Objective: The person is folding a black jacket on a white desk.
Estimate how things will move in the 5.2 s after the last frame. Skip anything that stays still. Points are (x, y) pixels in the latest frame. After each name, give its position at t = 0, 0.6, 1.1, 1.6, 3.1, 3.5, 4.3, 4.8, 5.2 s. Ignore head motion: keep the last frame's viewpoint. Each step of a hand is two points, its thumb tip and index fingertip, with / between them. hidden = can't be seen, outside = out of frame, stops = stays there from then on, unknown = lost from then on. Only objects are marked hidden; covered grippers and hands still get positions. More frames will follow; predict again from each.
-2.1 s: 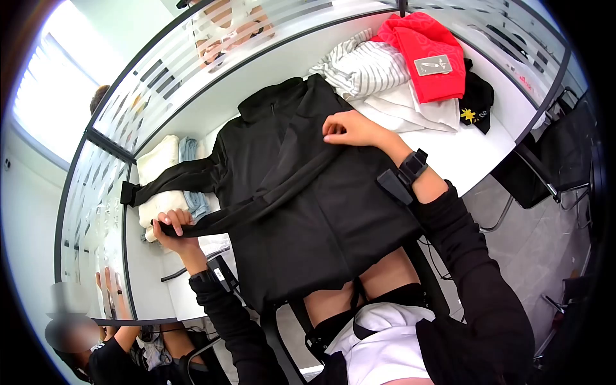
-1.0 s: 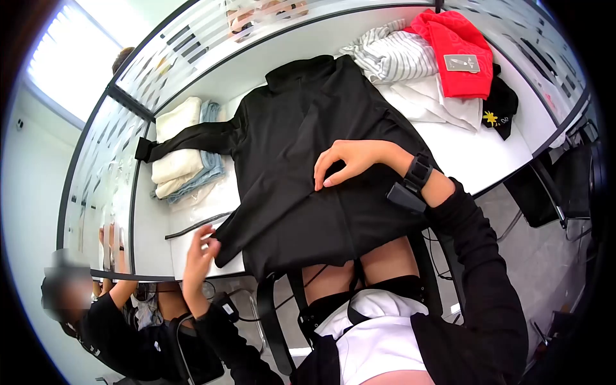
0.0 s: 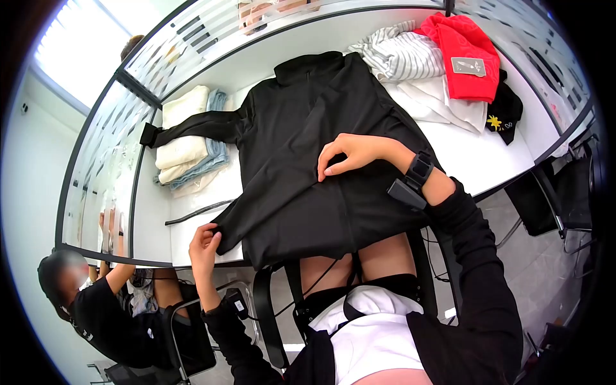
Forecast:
black jacket: (318, 159) (317, 158) (319, 159) (320, 160) (341, 159) (348, 154) (351, 152) stops
left hand: (217, 236)/(213, 226) (198, 240)/(177, 211) (185, 236)/(179, 215) (217, 245)/(199, 224) (309, 147)/(299, 124) (328, 103)/(324, 90) (350, 64)/(356, 59) (350, 68)/(358, 55) (347, 74)/(344, 57)
right hand: (330, 174)/(325, 178) (327, 167)/(321, 170) (329, 143)/(332, 137) (328, 136)/(344, 142) (386, 89)/(390, 91) (388, 121)/(382, 105) (394, 109)/(392, 104) (403, 104)/(398, 102) (402, 102)/(399, 99)

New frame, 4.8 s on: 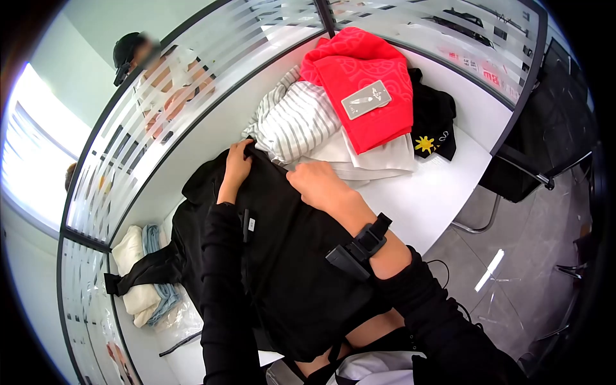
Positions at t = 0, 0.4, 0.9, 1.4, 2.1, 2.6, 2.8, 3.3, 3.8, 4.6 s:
black jacket: (281, 252) (278, 251) (263, 263) (249, 269) (246, 286) (258, 271) (256, 271) (251, 273) (248, 278) (259, 273)
left hand: (250, 159)/(252, 140) (246, 171)/(238, 151) (239, 325)/(223, 291) (224, 312)/(208, 289) (217, 381)/(215, 377) (172, 343)/(174, 338) (129, 298)/(133, 295) (146, 266)/(146, 257) (100, 271)/(98, 262) (201, 274)/(197, 260)
right hand: (308, 186)/(303, 186) (306, 185)/(302, 182) (286, 204)/(285, 201) (285, 205)/(284, 202) (283, 204)/(283, 201) (282, 204)/(282, 202) (282, 205)/(282, 203) (282, 204)/(281, 201) (281, 204)/(281, 201) (258, 214)/(260, 192)

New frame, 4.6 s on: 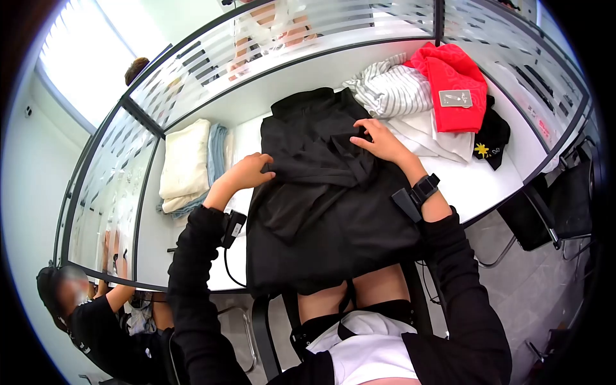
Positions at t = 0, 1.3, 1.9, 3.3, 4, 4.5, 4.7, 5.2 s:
left hand: (272, 175)/(271, 163) (266, 183)/(267, 175) (262, 187)/(262, 184) (262, 186)/(265, 181) stops
right hand: (351, 141)/(355, 128) (368, 134)/(357, 111) (442, 195)/(432, 156) (442, 250)/(447, 244) (475, 183)/(480, 180) (460, 262)/(463, 260) (461, 267)/(464, 262) (442, 272)/(433, 259)

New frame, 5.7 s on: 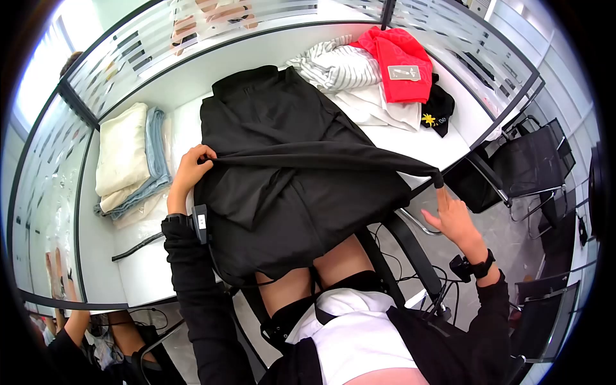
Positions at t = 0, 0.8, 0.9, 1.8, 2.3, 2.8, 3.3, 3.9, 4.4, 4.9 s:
right hand: (426, 215)/(435, 179) (409, 211)/(414, 213) (412, 210)/(416, 214) (397, 244)/(387, 209) (389, 253)/(378, 200) (386, 216)/(379, 193) (402, 212)/(393, 194) (424, 225)/(412, 211) (404, 183)/(405, 172) (306, 135)/(303, 121)

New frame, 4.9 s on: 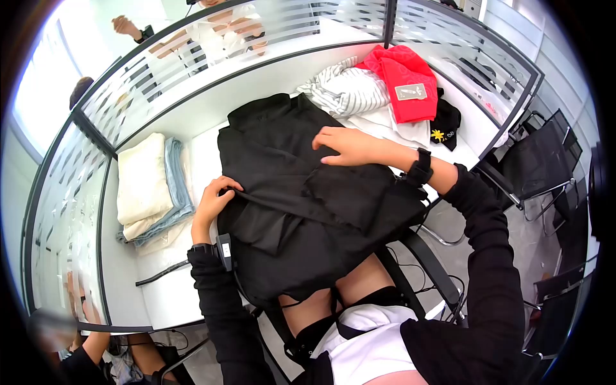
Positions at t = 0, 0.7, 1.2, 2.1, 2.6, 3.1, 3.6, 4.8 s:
black jacket: (303, 197) (301, 198) (304, 195) (295, 193) (294, 187) (292, 191) (278, 152) (290, 195)
left hand: (231, 195)/(239, 190) (232, 195)/(239, 189) (237, 193)/(235, 174) (222, 136)/(221, 128) (229, 135)/(222, 123) (228, 127)/(226, 121) (206, 89)/(200, 83) (217, 262)/(211, 248)
right hand: (323, 163)/(319, 149) (327, 167)/(326, 163) (342, 182)/(325, 160) (315, 94)/(309, 95) (291, 110)/(291, 97) (279, 107)/(278, 100) (271, 60)/(269, 50) (343, 164)/(315, 150)

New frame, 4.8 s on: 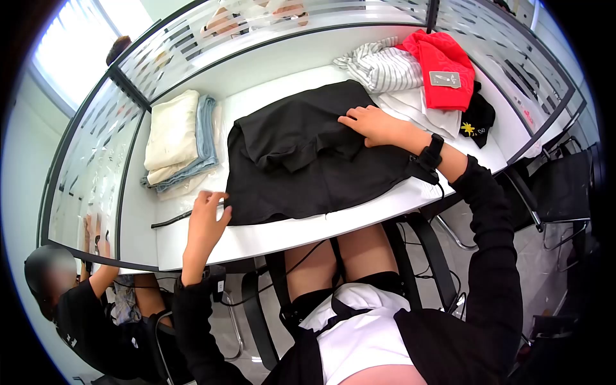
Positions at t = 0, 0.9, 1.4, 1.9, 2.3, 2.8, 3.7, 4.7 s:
black jacket: (308, 159) (318, 153) (318, 155) (318, 157) (321, 154) (319, 156) (312, 160) (314, 158)
left hand: (228, 212)/(225, 198) (262, 137)/(265, 137) (279, 149)/(284, 124) (264, 150)/(277, 119) (250, 132)/(259, 110) (259, 175)/(275, 160) (254, 205)/(266, 200) (244, 139)/(238, 130)
right hand: (367, 138)/(340, 120) (361, 112)/(358, 113) (357, 116)/(348, 104) (352, 107)/(352, 95) (359, 102)/(358, 91) (379, 142)/(373, 142) (381, 170)/(377, 167) (365, 111)/(366, 96)

